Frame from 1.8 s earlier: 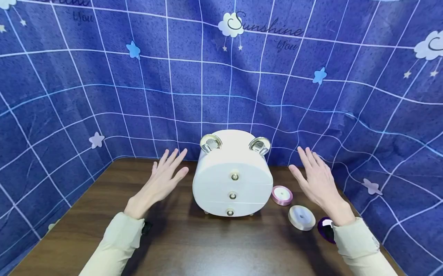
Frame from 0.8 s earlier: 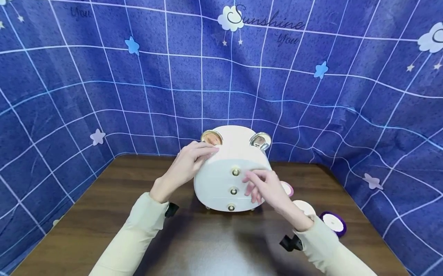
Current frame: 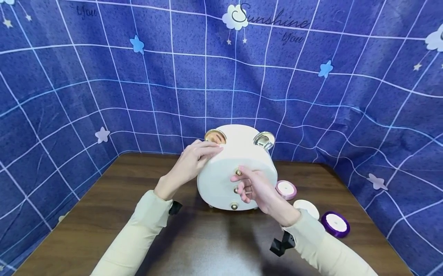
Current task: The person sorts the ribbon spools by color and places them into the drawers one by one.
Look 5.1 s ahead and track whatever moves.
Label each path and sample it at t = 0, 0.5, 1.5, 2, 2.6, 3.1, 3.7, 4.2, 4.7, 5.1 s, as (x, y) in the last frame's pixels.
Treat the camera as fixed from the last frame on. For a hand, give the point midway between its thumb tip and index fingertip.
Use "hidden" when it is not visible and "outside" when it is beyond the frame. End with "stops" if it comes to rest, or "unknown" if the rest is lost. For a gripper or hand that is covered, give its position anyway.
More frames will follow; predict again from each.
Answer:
white top drawer with arched front and gold knob: (237, 171) (238, 174) (241, 186) (241, 192) stops
pink ribbon spool: (286, 189) (286, 189) (286, 189) (286, 189) (286, 189) (286, 189) (285, 188) (287, 187) (290, 182) (293, 175)
right hand: (230, 174) (232, 180) (235, 193) (235, 200) (251, 206) (284, 169) (274, 187) (276, 186) (279, 181) (281, 175)

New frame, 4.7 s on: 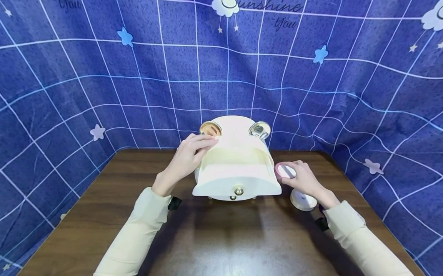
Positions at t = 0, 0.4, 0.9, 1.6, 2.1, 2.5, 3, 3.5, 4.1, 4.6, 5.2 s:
white top drawer with arched front and gold knob: (237, 186) (237, 186) (237, 186) (237, 186) (237, 186) (237, 186) (237, 186) (236, 184) (236, 180) (237, 172) (236, 165)
pink ribbon spool: (286, 172) (289, 165) (288, 155) (265, 149) (248, 152) (239, 163) (239, 163) (239, 163) (239, 163) (239, 163) hidden
right hand: (276, 172) (277, 165) (277, 157) (256, 154) (239, 157) (239, 157) (236, 198) (229, 194) (230, 188) (230, 180) (228, 172)

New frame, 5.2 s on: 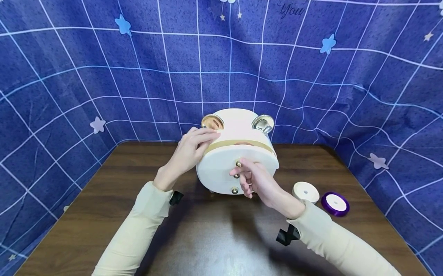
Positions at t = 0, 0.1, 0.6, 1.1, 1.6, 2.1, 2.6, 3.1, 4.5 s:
white rectangular middle drawer with gold knob: (236, 177) (236, 177) (236, 177) (237, 175) (237, 178) (238, 182) (238, 186) (239, 191) (238, 195)
right hand: (231, 167) (230, 166) (231, 163) (226, 178) (228, 183) (228, 189) (229, 195) (229, 203) (288, 164)

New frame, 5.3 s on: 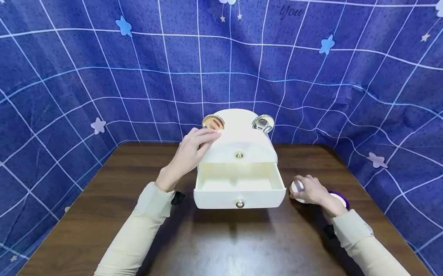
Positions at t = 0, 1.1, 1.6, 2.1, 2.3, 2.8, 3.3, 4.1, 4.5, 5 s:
cream ribbon spool: (302, 190) (292, 163) (279, 162) (264, 165) (260, 166) (252, 168) (245, 178) stops
right hand: (288, 188) (280, 160) (267, 160) (252, 164) (247, 167) (238, 171) (238, 172) (228, 209) (228, 207) (230, 203)

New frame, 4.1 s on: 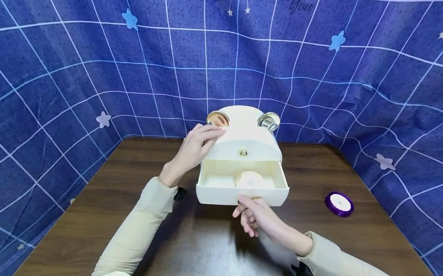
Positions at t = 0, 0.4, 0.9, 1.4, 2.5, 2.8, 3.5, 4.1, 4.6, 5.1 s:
white rectangular middle drawer with gold knob: (242, 192) (241, 190) (243, 187) (242, 183) (242, 171) stops
white bottom drawer with curved base and gold knob: hidden hidden hidden hidden (239, 186) (239, 186) (239, 185) (240, 186) (240, 190) (241, 198)
right hand: (231, 207) (231, 205) (234, 201) (233, 196) (232, 178) (230, 186) (230, 190) (231, 192) (231, 198) (232, 209)

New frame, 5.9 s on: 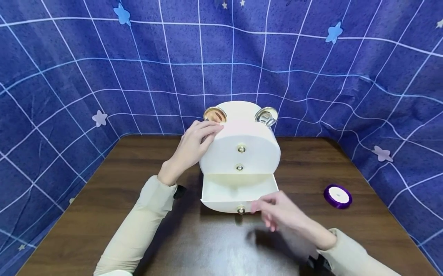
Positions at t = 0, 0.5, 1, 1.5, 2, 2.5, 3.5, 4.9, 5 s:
white bottom drawer with curved base and gold knob: (241, 201) (241, 201) (241, 201) (241, 201) (241, 201) (241, 201) (240, 201) (238, 191) (238, 189)
purple ribbon spool: (338, 195) (338, 195) (336, 194) (316, 182) (292, 178) (267, 180) (233, 187) stops
right hand: (249, 207) (318, 171) (323, 188) (307, 181) (281, 175) (256, 178) (236, 215) (230, 199) (230, 198)

